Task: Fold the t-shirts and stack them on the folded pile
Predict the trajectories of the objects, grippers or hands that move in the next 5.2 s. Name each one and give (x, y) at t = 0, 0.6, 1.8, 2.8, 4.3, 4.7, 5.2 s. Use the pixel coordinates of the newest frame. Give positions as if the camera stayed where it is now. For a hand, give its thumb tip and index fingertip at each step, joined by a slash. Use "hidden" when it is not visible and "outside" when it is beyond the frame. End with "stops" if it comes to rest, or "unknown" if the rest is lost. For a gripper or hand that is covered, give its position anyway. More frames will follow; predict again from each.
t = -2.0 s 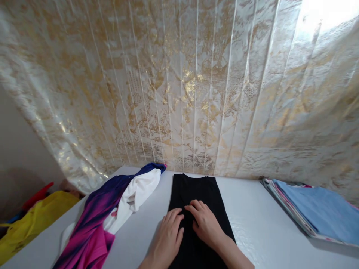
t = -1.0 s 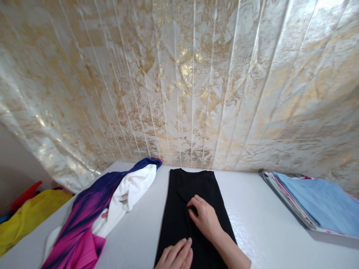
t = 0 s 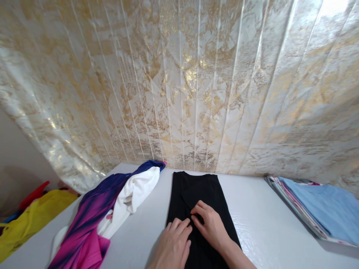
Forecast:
black t-shirt: (199, 222) (198, 222) (197, 220) (197, 216) (197, 213) (197, 213) (199, 217)
left hand: (185, 241)/(194, 231) (183, 232)/(192, 226) (191, 228)/(194, 218) (190, 192)/(190, 181) (194, 196)/(188, 179) (193, 194)/(185, 176) (193, 191)/(187, 178)
right hand: (195, 215)/(192, 217) (200, 211)/(193, 205) (209, 228)/(190, 214) (191, 205)/(193, 190) (196, 193)/(199, 182) (207, 187)/(210, 176) (206, 188)/(208, 178)

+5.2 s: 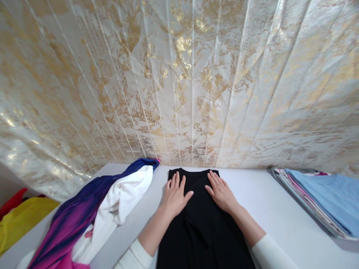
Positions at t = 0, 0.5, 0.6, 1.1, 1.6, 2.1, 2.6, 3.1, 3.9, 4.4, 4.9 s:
black t-shirt: (199, 220) (201, 229) (201, 232) (201, 243) (202, 252) (202, 246) (205, 245) (205, 243) outside outside outside
left hand: (191, 192)/(184, 177) (191, 208)/(191, 190) (191, 213)/(193, 196) (187, 217)/(190, 199) (181, 250)/(189, 234) (176, 256)/(193, 235) (181, 255)/(194, 234) outside/(198, 251) outside outside outside
right hand: (206, 186)/(207, 174) (205, 191)/(205, 178) (202, 203)/(200, 186) (201, 217)/(197, 201) (197, 226)/(184, 221) (198, 223)/(193, 223) (194, 222)/(193, 226) (194, 223)/(193, 226) outside outside outside

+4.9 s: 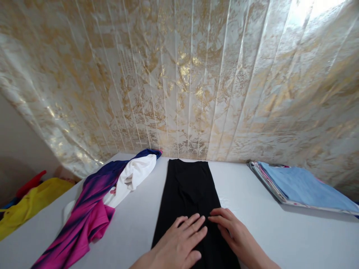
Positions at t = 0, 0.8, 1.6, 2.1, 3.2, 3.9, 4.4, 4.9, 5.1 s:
black t-shirt: (192, 214) (192, 208) (191, 198) (190, 195) (192, 202) (191, 212) (193, 212) (195, 211) (192, 201)
left hand: (201, 255)/(210, 229) (211, 260)/(211, 242) (215, 230)/(214, 209) (209, 214)/(208, 191) (191, 200)/(195, 185) (177, 251)/(187, 226) unknown
right hand: (219, 224)/(207, 219) (208, 200)/(208, 187) (202, 173)/(201, 167) (211, 168)/(205, 161) (205, 185)/(203, 174) (212, 265)/(201, 236) unknown

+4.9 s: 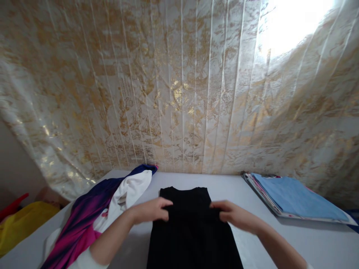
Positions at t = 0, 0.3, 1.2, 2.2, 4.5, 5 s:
black t-shirt: (192, 232) (189, 220) (188, 216) (188, 217) stops
right hand: (221, 219)/(210, 218) (202, 189)/(201, 184) (203, 186)/(200, 179) (213, 225)/(209, 223) (169, 187)/(166, 187) (167, 190)/(165, 187)

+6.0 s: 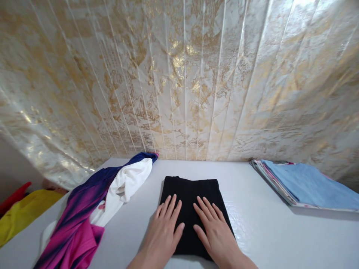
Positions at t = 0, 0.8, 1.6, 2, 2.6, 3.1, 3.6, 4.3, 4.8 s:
black t-shirt: (192, 217) (193, 215) (190, 210) (191, 208) (193, 204) (204, 208) stops
left hand: (181, 222)/(183, 202) (188, 211)/(190, 193) (179, 192)/(176, 179) (168, 201)/(163, 190) (161, 192)/(169, 187) (167, 200)/(162, 187) (172, 213)/(176, 194) (176, 215)/(179, 201) (178, 215)/(184, 197)
right hand: (194, 226)/(192, 205) (198, 205)/(203, 188) (200, 196)/(205, 182) (185, 214)/(186, 189) (188, 188)/(181, 178) (243, 201)/(235, 188) (235, 212)/(229, 197) (237, 213)/(233, 207) (232, 193)/(230, 186)

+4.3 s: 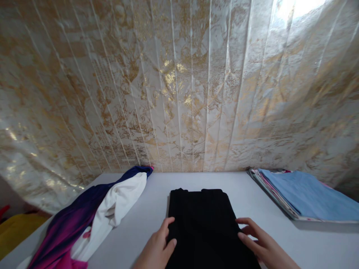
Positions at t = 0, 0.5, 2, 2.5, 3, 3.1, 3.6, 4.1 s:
left hand: (172, 240)/(175, 221) (174, 240)/(181, 217) (222, 192)/(220, 193) (221, 193)/(219, 190) (222, 194)/(220, 190) (222, 194)/(220, 189) (224, 192)/(223, 192) (221, 191)/(220, 190)
right hand: (238, 235)/(234, 225) (231, 210)/(229, 201) (231, 212)/(223, 197) (243, 238)/(231, 211) (253, 253)/(231, 222) (254, 254)/(233, 222) (250, 243)/(232, 216) (247, 239)/(229, 213)

